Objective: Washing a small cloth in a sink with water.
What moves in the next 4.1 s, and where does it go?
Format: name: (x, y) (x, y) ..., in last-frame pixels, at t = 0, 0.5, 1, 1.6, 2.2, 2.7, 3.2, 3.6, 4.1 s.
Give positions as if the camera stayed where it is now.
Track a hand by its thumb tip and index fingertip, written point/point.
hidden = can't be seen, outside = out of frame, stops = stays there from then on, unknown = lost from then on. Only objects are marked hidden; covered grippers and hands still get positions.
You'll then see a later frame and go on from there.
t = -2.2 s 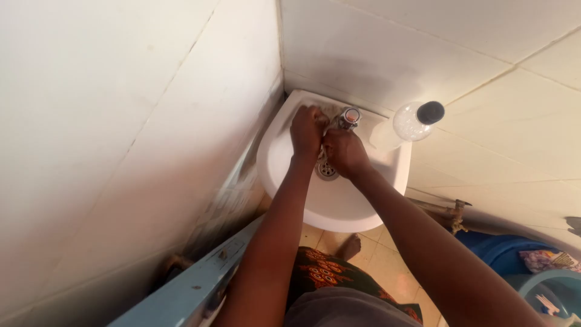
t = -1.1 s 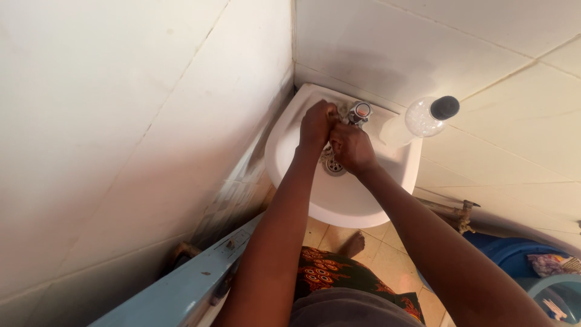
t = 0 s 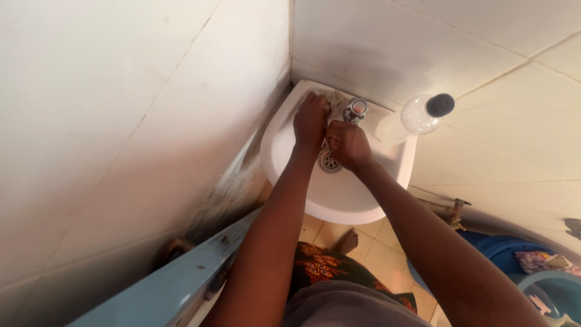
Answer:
small grey-beige cloth: (333, 103) (336, 104) (330, 94) (318, 107) (303, 127) (301, 129) (320, 142) (336, 145) (338, 107)
left hand: (324, 108)/(322, 110) (332, 110)/(330, 89) (332, 105)/(340, 88) (323, 117)/(322, 109) (307, 124)/(302, 127) (307, 127)/(300, 130) (309, 126)/(299, 128) (338, 138)/(333, 139) (337, 116)/(334, 100)
right hand: (333, 137)/(334, 141) (334, 137)/(335, 140) (333, 136)/(335, 140) (332, 135)/(335, 138) (330, 134)/(332, 137) (330, 134)/(332, 137) (354, 140)/(344, 142) (342, 177)/(339, 170) (334, 196)/(330, 191)

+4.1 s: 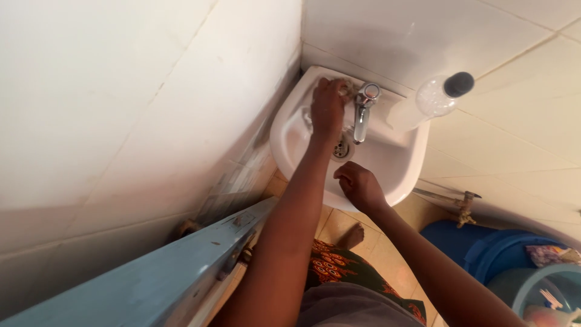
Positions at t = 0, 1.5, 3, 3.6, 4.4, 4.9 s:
small grey-beige cloth: (347, 91) (374, 158) (337, 115) (365, 133) (365, 74) (356, 89)
left hand: (345, 100)/(342, 84) (357, 121)/(352, 117) (312, 99)/(351, 101) (352, 102)/(353, 86) (359, 106)/(360, 88) (361, 104)/(357, 85)
right hand: (343, 180)/(338, 175) (362, 163)/(377, 147) (342, 120)/(342, 108) (363, 132)/(366, 130) (365, 78)/(366, 75) (363, 94)/(361, 88)

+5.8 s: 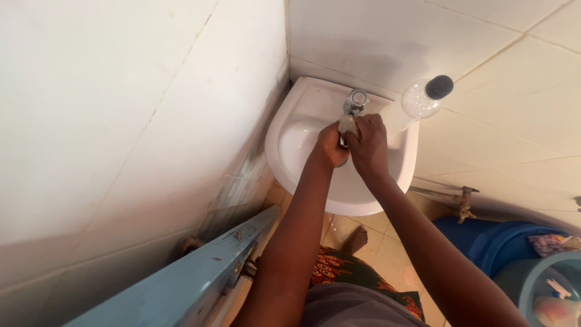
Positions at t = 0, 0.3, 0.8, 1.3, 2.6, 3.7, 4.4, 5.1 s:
small grey-beige cloth: (349, 125) (348, 133) (356, 128) (360, 133) (337, 133) (330, 100) (340, 89) (334, 105)
left hand: (345, 119)/(353, 118) (340, 115)/(359, 118) (341, 116)/(344, 118) (333, 124)/(339, 117) (333, 126)/(339, 118) (315, 104)/(315, 106) (334, 118)/(346, 97) (336, 129)/(341, 113)
right hand: (349, 133)/(352, 122) (352, 140)/(352, 128) (357, 133)/(357, 122) (355, 138)/(355, 128) (344, 140)/(338, 129) (354, 98)/(353, 84) (338, 125)/(353, 91) (337, 127)/(351, 93)

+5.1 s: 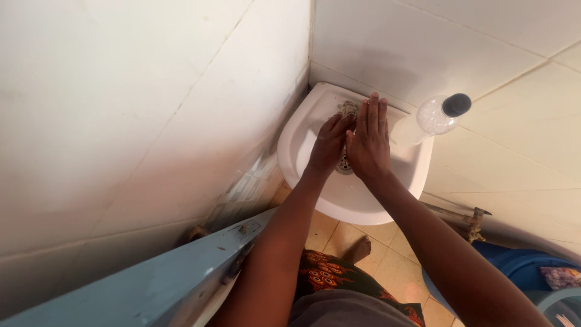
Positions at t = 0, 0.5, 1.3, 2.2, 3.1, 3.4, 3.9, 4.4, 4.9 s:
small grey-beige cloth: (349, 111) (324, 104) (319, 86) (289, 128) (298, 168) (320, 194) (348, 221) (367, 200) (358, 192)
left hand: (349, 134)/(355, 119) (327, 125)/(331, 110) (333, 112)/(329, 87) (303, 158)/(295, 126) (277, 162)/(280, 147) (293, 158)/(295, 146) (326, 181)/(319, 173) (331, 187)/(320, 164) (329, 181)/(325, 162)
right hand: (350, 132)/(367, 100) (351, 134)/(369, 102) (350, 135)/(366, 102) (327, 146)/(316, 133) (294, 192)/(286, 178) (312, 213)/(306, 201) (348, 214)/(342, 216) (361, 202)/(365, 204) (353, 208)/(348, 203)

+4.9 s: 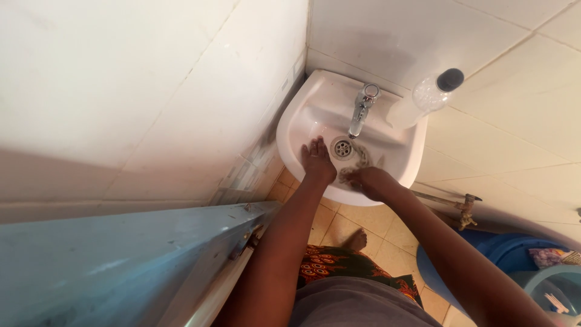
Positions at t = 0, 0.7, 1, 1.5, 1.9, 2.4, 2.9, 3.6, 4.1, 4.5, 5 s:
small grey-beige cloth: (356, 170) (367, 160) (367, 161) (357, 166) (355, 164) (355, 161) (355, 164) (355, 148) (316, 120) (344, 174) (349, 165)
left hand: (328, 161)/(323, 143) (329, 160)/(332, 142) (330, 162)/(332, 143) (331, 162)/(333, 143) (330, 162)/(333, 142) (331, 163)/(334, 143) (332, 160)/(334, 142) (330, 159)/(334, 142) (313, 125)/(313, 116) (329, 155)/(328, 139) (334, 169)/(334, 136)
right hand: (352, 185)/(347, 181) (348, 183)/(353, 166) (351, 184)/(356, 169) (355, 186)/(350, 176) (350, 187)/(347, 178) (345, 183)/(342, 169) (351, 187)/(346, 173) (351, 180)/(361, 153) (313, 145)/(313, 121) (348, 181)/(344, 173) (354, 170)/(355, 164)

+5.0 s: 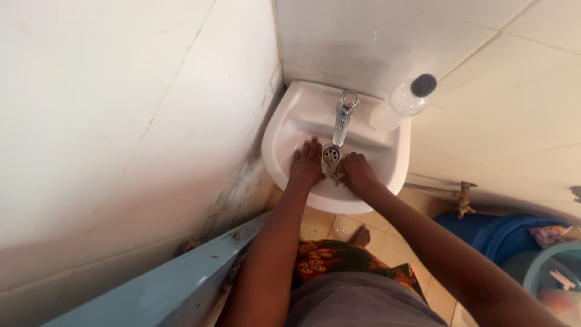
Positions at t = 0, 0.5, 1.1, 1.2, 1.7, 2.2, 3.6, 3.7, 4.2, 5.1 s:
small grey-beige cloth: (337, 171) (341, 169) (342, 176) (343, 169) (340, 184) (342, 161) (333, 167) (334, 166) (337, 179) (330, 175)
left hand: (324, 176)/(319, 143) (321, 172)/(319, 141) (322, 171)/(319, 141) (322, 172)/(319, 141) (322, 172)/(319, 142) (324, 171)/(319, 140) (320, 166)/(321, 140) (321, 165)/(322, 141) (322, 171)/(323, 140) (319, 161)/(322, 140)
right hand: (343, 175)/(343, 169) (347, 171)/(348, 168) (346, 177)/(351, 177) (346, 171)/(351, 166) (342, 187)/(343, 177) (350, 185)/(345, 169) (335, 179)/(336, 165) (339, 180)/(337, 164) (348, 188)/(341, 180) (332, 180)/(327, 170)

